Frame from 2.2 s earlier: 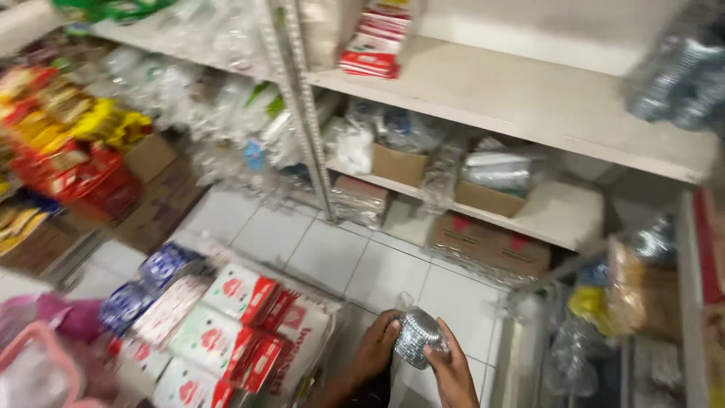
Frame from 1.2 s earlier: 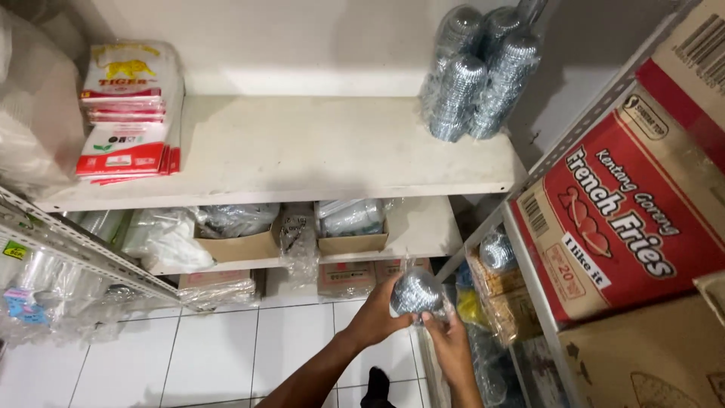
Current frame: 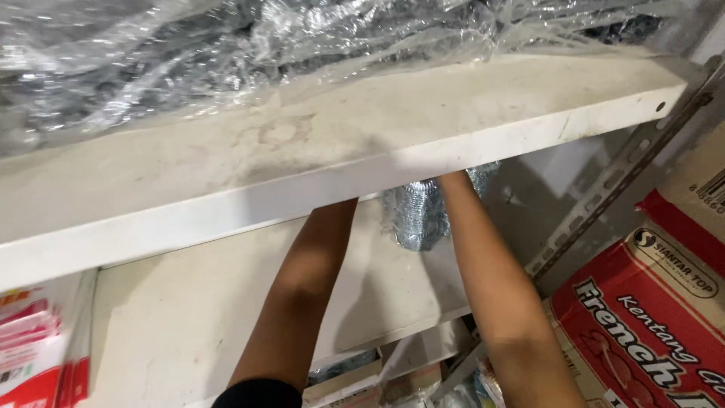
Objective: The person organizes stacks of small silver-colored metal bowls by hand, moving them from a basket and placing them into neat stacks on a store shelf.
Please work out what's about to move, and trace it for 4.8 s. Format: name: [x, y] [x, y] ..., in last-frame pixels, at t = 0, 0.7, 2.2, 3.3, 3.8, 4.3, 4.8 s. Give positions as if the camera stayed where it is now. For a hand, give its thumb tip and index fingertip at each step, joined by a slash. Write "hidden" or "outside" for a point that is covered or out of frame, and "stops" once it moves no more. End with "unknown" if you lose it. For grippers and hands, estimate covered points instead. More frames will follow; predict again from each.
wrapped stack of silver bowls: [403, 205] [408, 171] stops
left hand: [378, 136]/[353, 108] [377, 197]/[362, 168] outside unknown
right hand: [420, 127]/[424, 113] [402, 216]/[395, 211] outside unknown

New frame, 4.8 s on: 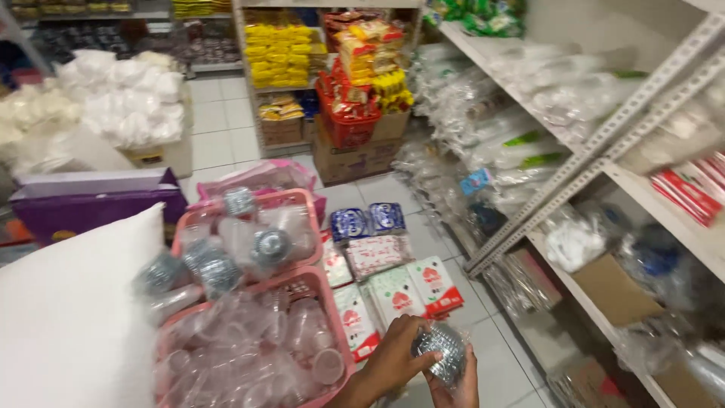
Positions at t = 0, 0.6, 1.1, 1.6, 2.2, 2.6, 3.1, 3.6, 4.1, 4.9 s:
wrapped stack of silver bowls: [441, 351] outside outside outside outside outside outside outside hidden hidden
left hand: [438, 359]/[428, 328] outside outside outside outside outside outside outside outside outside
right hand: [470, 344]/[444, 329] outside outside outside outside outside outside outside outside outside/[551, 389]

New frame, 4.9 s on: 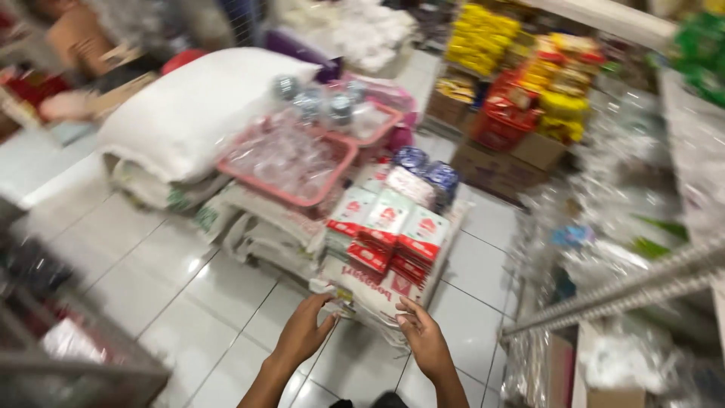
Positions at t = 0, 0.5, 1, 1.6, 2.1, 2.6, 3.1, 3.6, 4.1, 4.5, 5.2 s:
wrapped stack of silver bowls: [341, 109] [341, 109] [341, 109] [341, 109] [337, 108] [340, 138] [356, 188] [387, 295] outside outside outside
left hand: [335, 315]/[332, 295] [305, 279]/[302, 271] [299, 195]/[299, 188] [290, 150]/[291, 149] [315, 99]/[312, 88] [315, 109]/[321, 95] [327, 155]/[340, 145] [366, 271]/[400, 253] outside outside outside
right hand: [401, 321]/[401, 301] [373, 264]/[372, 259] [336, 196]/[332, 195] [347, 142]/[346, 139] [337, 91]/[351, 93] [348, 121]/[346, 122] [364, 175]/[356, 171] [403, 304]/[392, 283] outside outside outside

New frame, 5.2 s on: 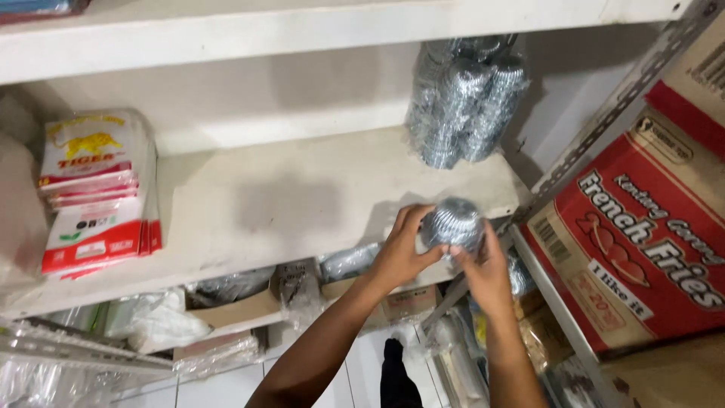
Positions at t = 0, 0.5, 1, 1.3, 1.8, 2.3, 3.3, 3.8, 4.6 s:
wrapped stack of silver bowls: [453, 226] [528, 67] hidden hidden hidden hidden hidden hidden hidden
left hand: [445, 248]/[431, 204] [514, 78]/[503, 46] [496, 27]/outside [487, 25]/[472, 0] [481, 23]/[470, 0] [476, 92]/[470, 68] outside outside outside
right hand: [453, 246]/[475, 214] [527, 71]/[553, 44] [525, 42]/[529, 31] [535, 31]/[540, 19] [541, 20]/[548, 6] [548, 98]/[557, 80] outside outside outside

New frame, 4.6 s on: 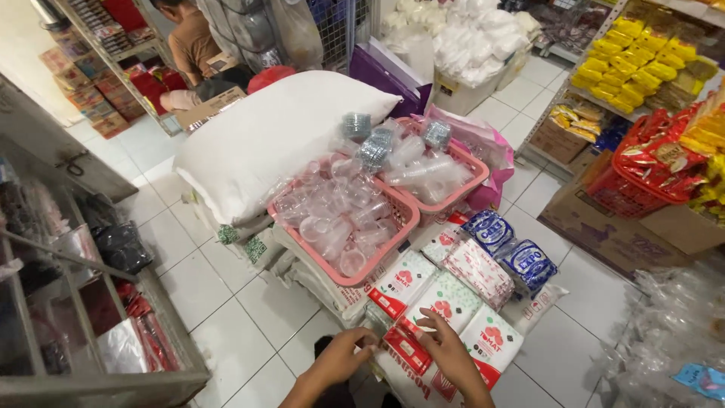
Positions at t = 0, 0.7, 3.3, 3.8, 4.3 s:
wrapped stack of silver bowls: [373, 153] [357, 147] outside outside hidden
left hand: [376, 349]/[375, 341] [348, 149]/[348, 136] outside outside unknown
right hand: [419, 333]/[421, 312] [367, 176]/[375, 169] outside outside unknown

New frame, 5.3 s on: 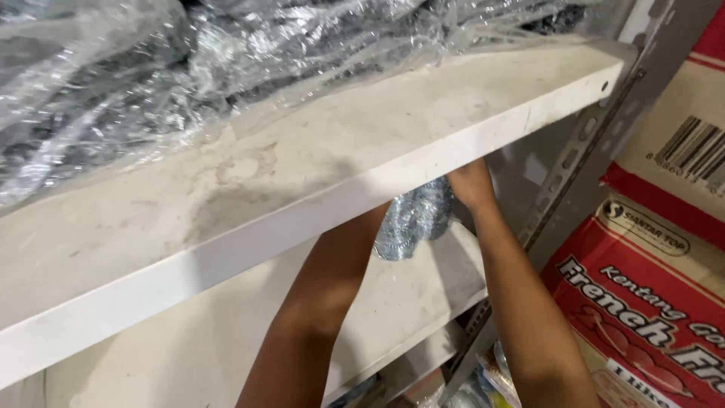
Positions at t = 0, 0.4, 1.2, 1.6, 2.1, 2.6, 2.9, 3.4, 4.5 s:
left hand: [420, 139]/[408, 107] [422, 140]/[409, 111] [379, 388]/[377, 374] outside outside unknown
right hand: [444, 156]/[448, 145] [444, 160]/[456, 140] [396, 384]/[389, 363] outside outside outside unknown

